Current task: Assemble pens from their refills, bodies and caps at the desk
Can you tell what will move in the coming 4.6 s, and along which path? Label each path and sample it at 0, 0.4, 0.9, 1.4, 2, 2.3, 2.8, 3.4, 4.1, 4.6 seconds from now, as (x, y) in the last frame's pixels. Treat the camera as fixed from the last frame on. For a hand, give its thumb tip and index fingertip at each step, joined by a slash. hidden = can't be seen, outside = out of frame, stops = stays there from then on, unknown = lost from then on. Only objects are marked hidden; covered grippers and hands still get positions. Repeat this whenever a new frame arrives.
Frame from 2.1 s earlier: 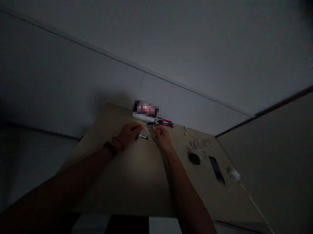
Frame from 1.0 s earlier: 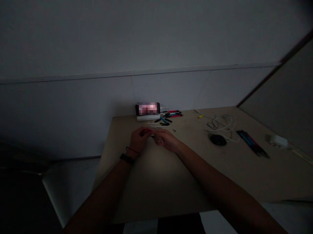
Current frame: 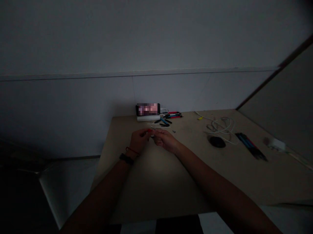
left hand: (153, 132)/(153, 132) (151, 129)/(151, 134) (150, 129)/(151, 133) (157, 137)/(154, 140) (157, 137)/(153, 140) (157, 137)/(151, 141) (157, 136)/(152, 141) (154, 133)/(152, 140) stops
right hand: (153, 132)/(153, 135) (152, 131)/(155, 136) (154, 130)/(154, 134) (154, 129)/(152, 131) (154, 130)/(153, 133) (152, 131)/(151, 134) (153, 133)/(152, 134) (162, 135)/(158, 130) (161, 137)/(159, 132) (160, 132)/(158, 129)

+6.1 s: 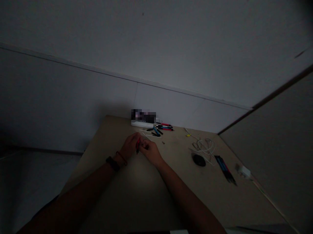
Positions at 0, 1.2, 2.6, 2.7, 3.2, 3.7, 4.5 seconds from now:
left hand: (140, 133)/(141, 143) (140, 132)/(143, 142) (147, 141)/(148, 139) (147, 141)/(148, 140) (143, 138)/(142, 139) (145, 139)/(145, 140) (142, 141)/(144, 146)
right hand: (139, 147)/(143, 150) (144, 144)/(141, 145) (145, 140)/(145, 141) (146, 139)/(144, 140) (154, 133)/(151, 136) (155, 138)/(153, 135) (154, 138)/(154, 134)

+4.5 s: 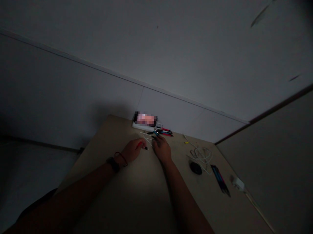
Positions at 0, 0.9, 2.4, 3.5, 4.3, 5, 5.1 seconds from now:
red pen body: hidden (140, 143) (136, 140) (144, 153) (133, 137) (130, 134) (130, 134)
blue pen body: hidden hidden (149, 137) (149, 143) (138, 135) (134, 134) (133, 134)
left hand: (142, 144)/(145, 148) (147, 148)/(149, 141) (145, 140)/(146, 138) (147, 151)/(154, 151) (140, 135)/(141, 134) (136, 132)/(137, 131) (136, 132)/(137, 131)
right hand: (154, 142)/(154, 137) (155, 142)/(153, 138) (158, 146)/(155, 140) (148, 146)/(145, 144) (155, 140)/(155, 136) (140, 144)/(137, 143) (140, 143)/(137, 140)

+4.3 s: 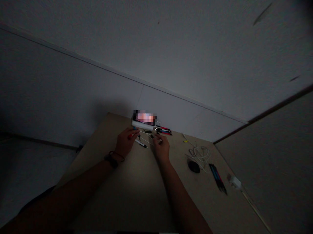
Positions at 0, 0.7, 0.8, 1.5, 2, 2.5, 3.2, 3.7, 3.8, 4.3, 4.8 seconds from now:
red pen body: (132, 135) (129, 132) (129, 132) (127, 131) (128, 131) (128, 131) (127, 131) (129, 132) stops
left hand: (139, 133)/(140, 132) (135, 130)/(136, 129) (135, 130)/(136, 129) (133, 129)/(134, 128) (133, 129)/(134, 128) (134, 129)/(135, 128) (134, 129)/(135, 128) stops
right hand: (154, 138)/(154, 135) (139, 142)/(136, 141) (139, 141)/(136, 138) (136, 145)/(132, 143) (141, 140)/(139, 137) (136, 139)/(137, 136) (140, 139)/(138, 139) (139, 139)/(138, 138) (138, 139)/(137, 138) (139, 140)/(139, 139) (141, 138)/(140, 138)

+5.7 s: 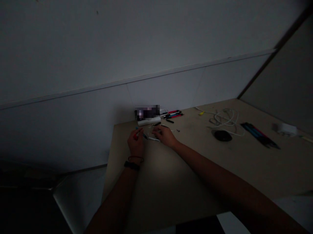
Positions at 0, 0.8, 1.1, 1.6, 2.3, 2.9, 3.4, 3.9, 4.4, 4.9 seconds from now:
red pen body: (137, 135) (151, 140) (151, 140) (150, 139) (148, 139) (148, 140) (144, 138) stops
blue pen body: (142, 135) (157, 141) (158, 143) (157, 140) (154, 139) (154, 139) (149, 137) stops
left hand: (142, 130)/(142, 129) (159, 140)/(161, 140) (159, 140)/(161, 139) (159, 139)/(160, 138) (156, 138)/(159, 137) (157, 138)/(159, 136) (151, 134)/(152, 133) (147, 133)/(149, 132) (147, 133)/(149, 131) (150, 135)/(151, 134)
right hand: (153, 132)/(152, 132) (156, 129)/(155, 130) (154, 132)/(153, 133) (164, 130)/(157, 125) (164, 135)/(159, 128) (157, 134)/(156, 128) (157, 131)/(157, 133) (163, 124)/(163, 126) (155, 138)/(157, 137) (160, 133)/(160, 134)

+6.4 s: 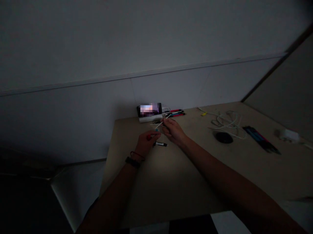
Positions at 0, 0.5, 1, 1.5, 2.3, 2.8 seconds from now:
right hand: (164, 119)/(162, 122) (164, 118)/(161, 121) (156, 127)/(154, 130) (160, 122)/(158, 127) (159, 123)/(158, 126) (158, 124)/(157, 128)

